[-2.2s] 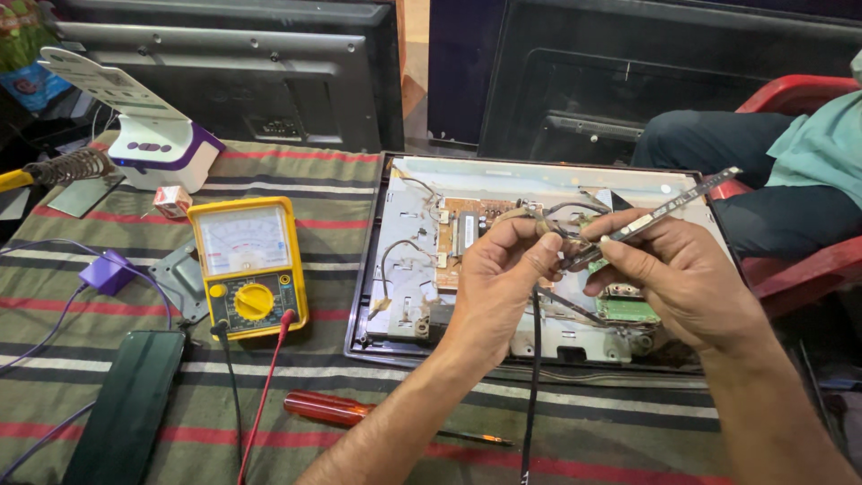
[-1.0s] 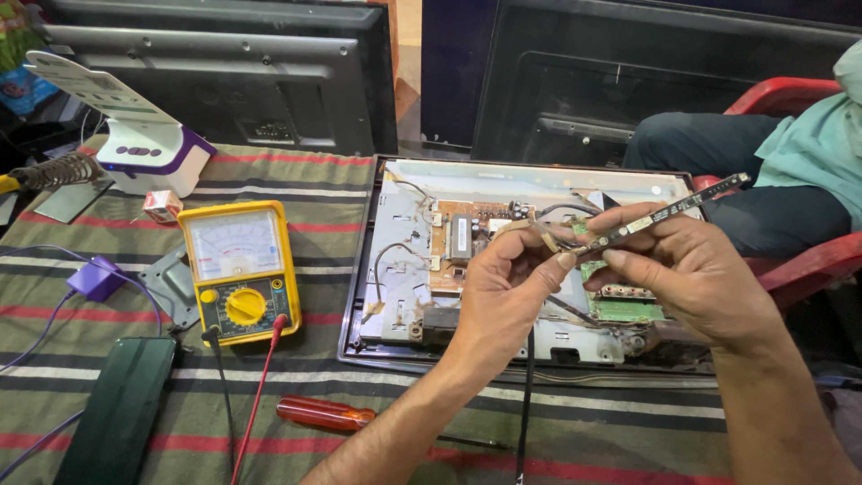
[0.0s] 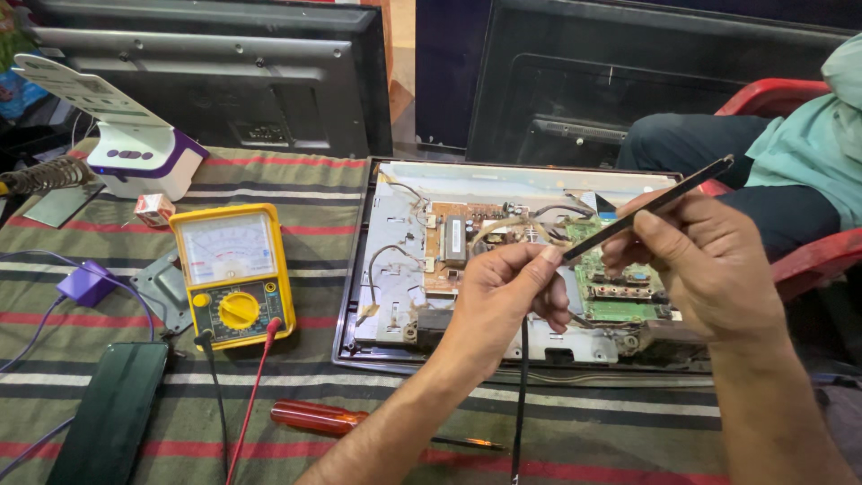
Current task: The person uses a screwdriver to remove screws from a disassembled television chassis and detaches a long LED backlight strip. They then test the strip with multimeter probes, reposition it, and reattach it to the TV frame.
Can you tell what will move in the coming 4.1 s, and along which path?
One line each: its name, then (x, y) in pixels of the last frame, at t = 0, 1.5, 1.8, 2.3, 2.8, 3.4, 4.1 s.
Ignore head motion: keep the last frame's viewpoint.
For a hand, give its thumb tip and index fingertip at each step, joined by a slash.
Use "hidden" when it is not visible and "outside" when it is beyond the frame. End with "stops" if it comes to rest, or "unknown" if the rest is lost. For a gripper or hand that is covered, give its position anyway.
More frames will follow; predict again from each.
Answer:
long thin black LED circuit strip: (644, 210) (643, 224) (633, 227) (625, 228) (626, 229) (625, 237) (620, 243)
left hand: (549, 250)/(565, 273) (557, 261)/(568, 280) (549, 257)/(562, 277) (542, 253)/(554, 277) (540, 254)/(555, 279) (538, 256)/(553, 281) (527, 252)/(535, 280)
right hand: (648, 219)/(625, 212) (642, 218)/(593, 248) (679, 194)/(653, 219) (673, 199)/(643, 217) (583, 250)/(586, 246) (647, 220)/(628, 245) (717, 191)/(645, 222)

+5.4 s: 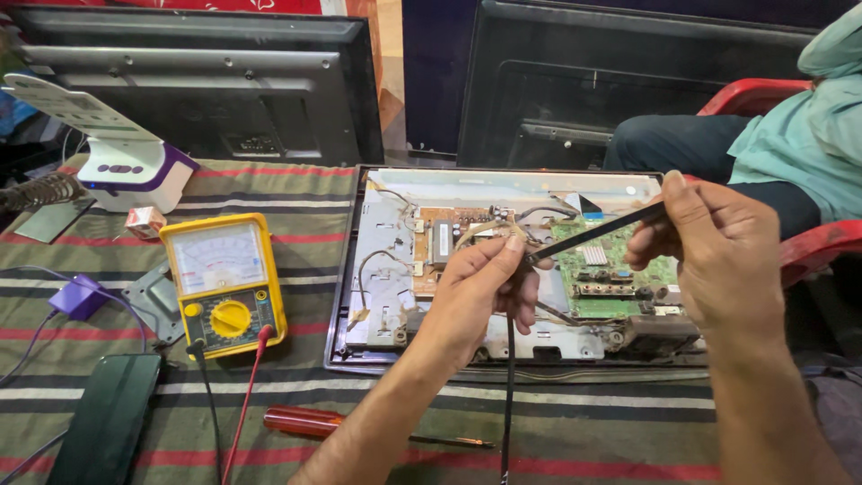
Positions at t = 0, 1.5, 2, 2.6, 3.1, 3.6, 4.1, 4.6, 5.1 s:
long thin black LED circuit strip: (602, 229) (558, 291) (567, 303) (562, 308) (560, 309) (555, 308) (545, 314) (532, 291) (534, 289)
left hand: (511, 237)/(543, 266) (529, 249)/(541, 279) (527, 254)/(536, 249) (525, 252)/(531, 254) (522, 247)/(530, 250) (528, 256)/(529, 255) (533, 263)/(532, 266) (524, 256)/(524, 260) (516, 247)/(517, 254)
right hand: (676, 180)/(643, 206) (554, 281)/(550, 266) (557, 272)/(552, 264) (552, 274)/(548, 259) (550, 274)/(552, 265) (556, 273)/(544, 256) (552, 281)/(541, 267) (532, 279)/(542, 270) (532, 286)/(542, 272)

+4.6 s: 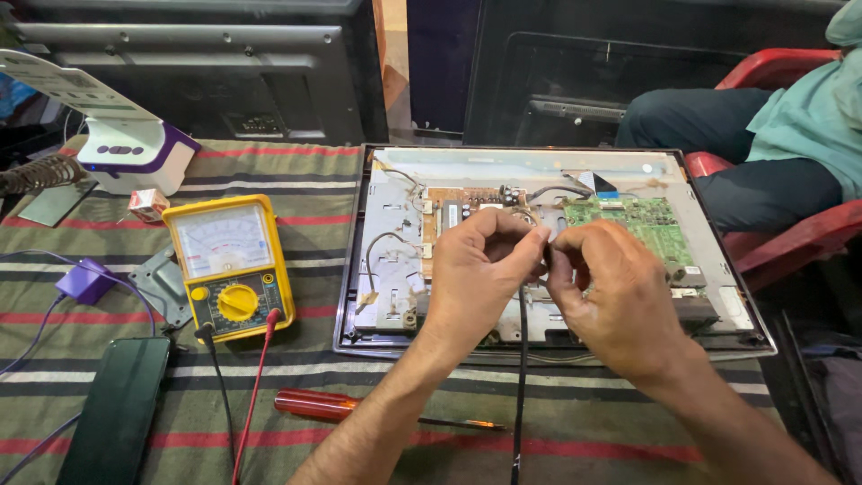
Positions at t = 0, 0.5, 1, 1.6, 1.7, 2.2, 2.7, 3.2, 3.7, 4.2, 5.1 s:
long thin black LED circuit strip: (550, 269) (552, 268) (565, 284) (562, 268) (563, 267) (554, 266) (557, 267) (553, 260) (563, 259) (556, 280) (524, 253)
left hand: (542, 232)/(541, 238) (534, 223)/(533, 231) (525, 216)/(528, 222) (541, 229)/(548, 226) (540, 226)/(550, 223) (517, 207)/(527, 209) (508, 203)/(517, 204) (513, 206)/(519, 210) (514, 204)/(524, 220) (535, 220)/(555, 228) (493, 193)/(516, 198)
right hand: (550, 257)/(561, 247) (550, 265)/(561, 249) (553, 248)/(553, 219) (557, 240)/(559, 235) (560, 238)/(564, 240) (548, 250)/(560, 248) (564, 253)/(565, 216) (537, 275)/(540, 227) (564, 241)/(563, 231) (559, 247)/(558, 239) (541, 293)/(541, 279)

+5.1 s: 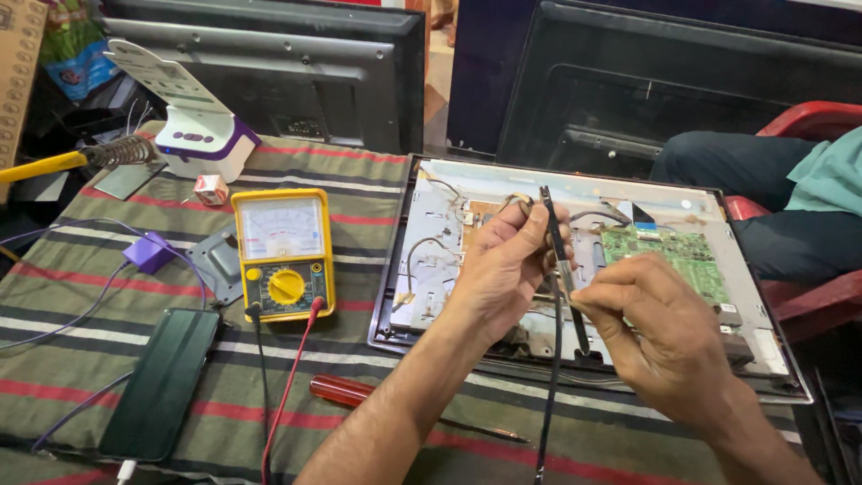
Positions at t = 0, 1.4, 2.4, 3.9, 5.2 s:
long thin black LED circuit strip: (564, 269) (588, 256) (596, 250) (514, 200) (518, 223)
left hand: (538, 209)/(559, 216) (578, 245)/(598, 223) (589, 248)/(611, 241) (500, 194)/(516, 188) (517, 226)/(529, 220)
right hand: (578, 310)/(581, 296) (625, 285)/(638, 280) (645, 280)/(661, 276) (659, 285)/(662, 280) (842, 365)/(850, 375)

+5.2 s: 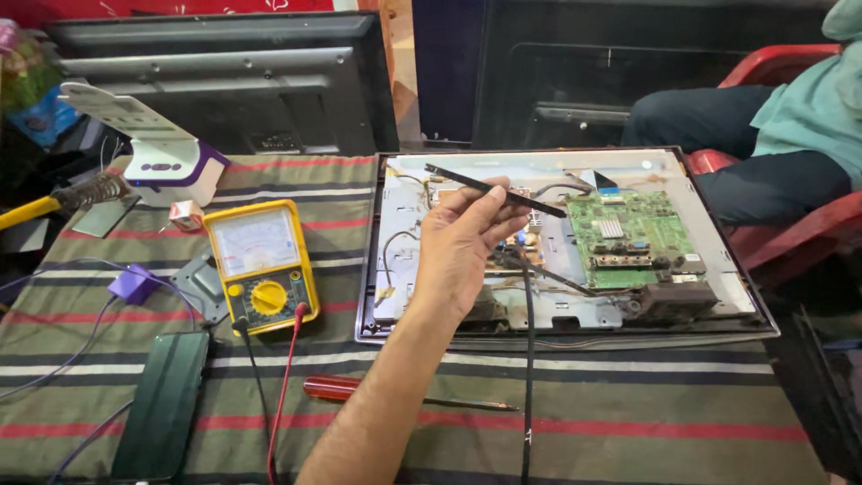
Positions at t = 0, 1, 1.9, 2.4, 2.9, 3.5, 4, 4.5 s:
long thin black LED circuit strip: (496, 191) (493, 195) (500, 198) (512, 201) (519, 201) (534, 204) (544, 209) (571, 208)
left hand: (495, 194)/(506, 187) (491, 196)/(503, 195) (496, 199)/(506, 203) (509, 202)/(521, 205) (520, 203)/(531, 204) (484, 191)/(518, 211) (502, 208)/(499, 192) (511, 224)/(517, 207)
right hand: (817, 283)/(824, 291) (741, 228)/(732, 214) (815, 350)/(816, 346) (790, 261)/(782, 250) (557, 221)/(559, 231) (595, 230)/(566, 218) (615, 215)/(607, 218) (606, 202)/(617, 213)

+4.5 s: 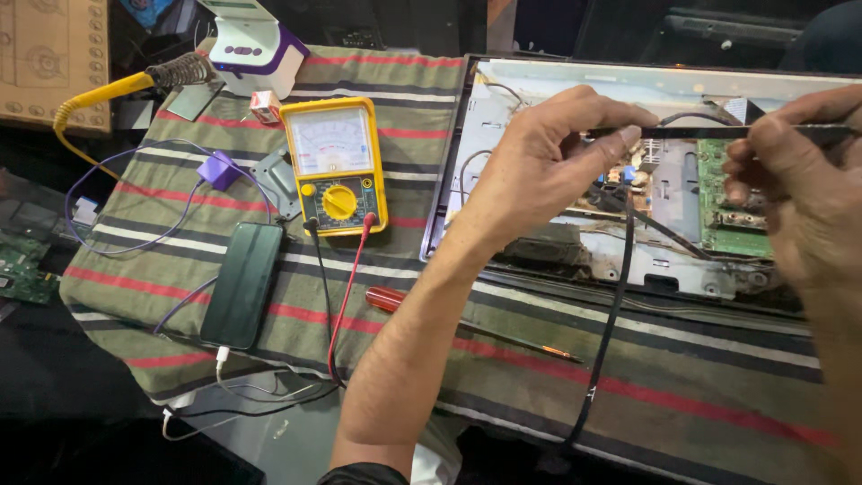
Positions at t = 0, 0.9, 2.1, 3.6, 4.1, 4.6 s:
long thin black LED circuit strip: (721, 132) (698, 95) (741, 141) (777, 135) (772, 142) (747, 134)
left hand: (635, 142)/(649, 121) (591, 112)/(594, 96) (638, 147)/(655, 125) (655, 162)/(675, 142) (666, 154)/(667, 145) (634, 144)/(638, 139)
right hand: (771, 131)/(781, 148) (566, 285)/(540, 247) (729, 148)/(712, 131) (778, 135)/(744, 134) (773, 146)/(738, 155) (804, 129)/(781, 143)

